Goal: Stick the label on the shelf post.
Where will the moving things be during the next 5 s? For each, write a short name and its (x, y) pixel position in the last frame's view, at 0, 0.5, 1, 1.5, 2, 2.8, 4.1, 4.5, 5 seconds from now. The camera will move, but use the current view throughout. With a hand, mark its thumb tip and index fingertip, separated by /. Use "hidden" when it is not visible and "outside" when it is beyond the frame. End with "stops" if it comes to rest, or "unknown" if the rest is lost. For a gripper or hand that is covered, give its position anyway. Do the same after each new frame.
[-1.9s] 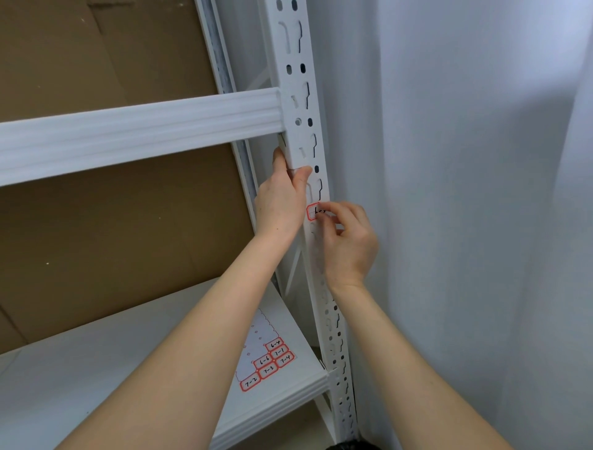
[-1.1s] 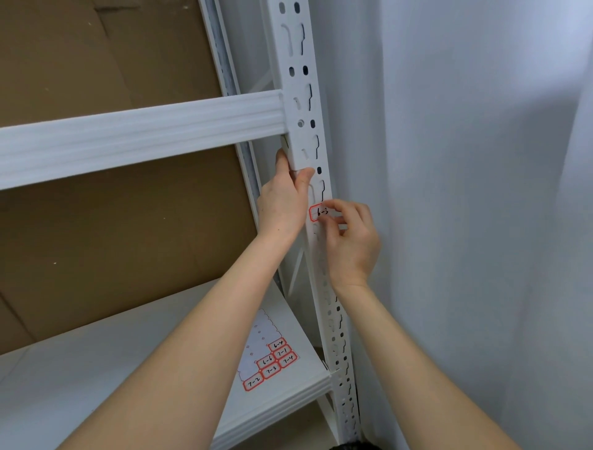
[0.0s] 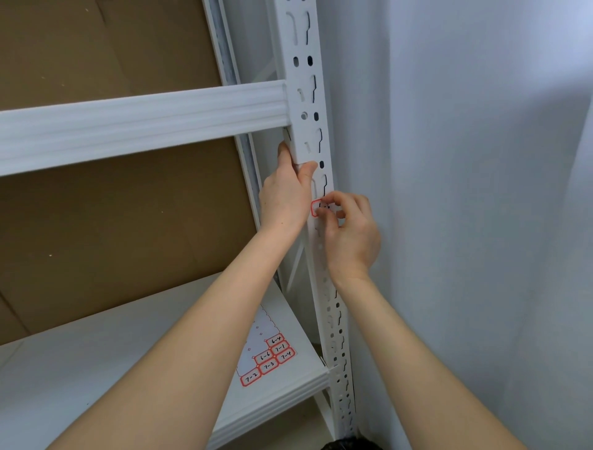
right hand: (322, 204)/(321, 202) (341, 202)/(339, 205) (318, 203)/(323, 203) (323, 217)/(324, 208) (318, 199)/(324, 204) (320, 201)/(323, 206) (320, 202)/(321, 207) (320, 201)/(323, 203) (325, 201)/(324, 204)

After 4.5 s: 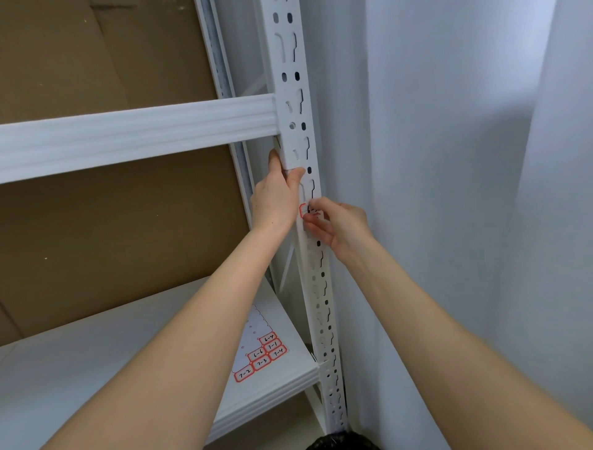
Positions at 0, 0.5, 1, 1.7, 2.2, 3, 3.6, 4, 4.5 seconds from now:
right hand: (308, 205)/(311, 206) (313, 204)/(311, 207) (311, 206)/(314, 206) (314, 211)/(315, 206) (308, 209)/(313, 207) (307, 207)/(314, 207) (309, 213)/(309, 211) (312, 206)/(314, 207) (319, 213)/(316, 209)

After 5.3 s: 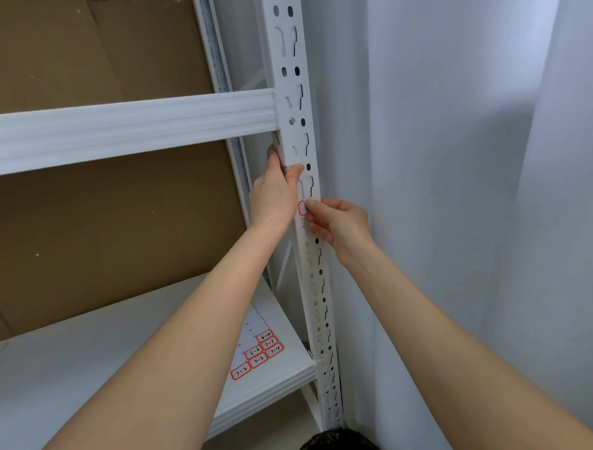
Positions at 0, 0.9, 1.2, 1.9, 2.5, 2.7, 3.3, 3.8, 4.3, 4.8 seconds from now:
right hand: (306, 201)/(313, 203) (321, 205)/(324, 207) (318, 208)/(318, 211) (312, 208)/(316, 213) (325, 213)/(317, 218) (321, 208)/(320, 207) (320, 209)/(318, 213) (314, 218)/(315, 213) (311, 214)/(313, 211) (316, 211)/(313, 212)

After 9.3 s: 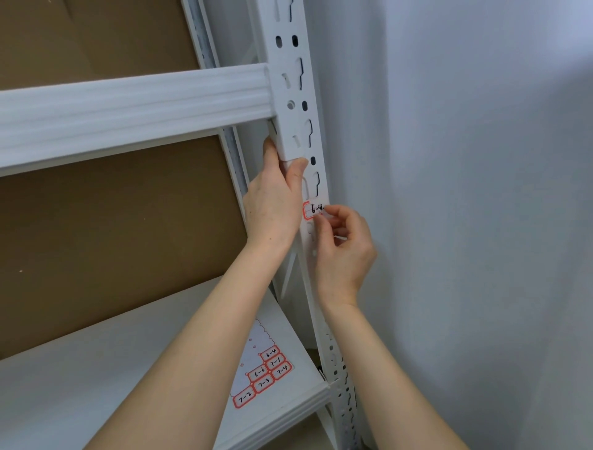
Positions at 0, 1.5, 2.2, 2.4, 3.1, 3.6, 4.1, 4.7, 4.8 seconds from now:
right hand: (321, 213)/(323, 209) (324, 213)/(324, 215) (324, 201)/(326, 206) (327, 203)/(324, 206) (326, 205)/(324, 207) (332, 207)/(328, 209) (334, 211)/(329, 206) (318, 204)/(323, 211) (311, 204)/(323, 213)

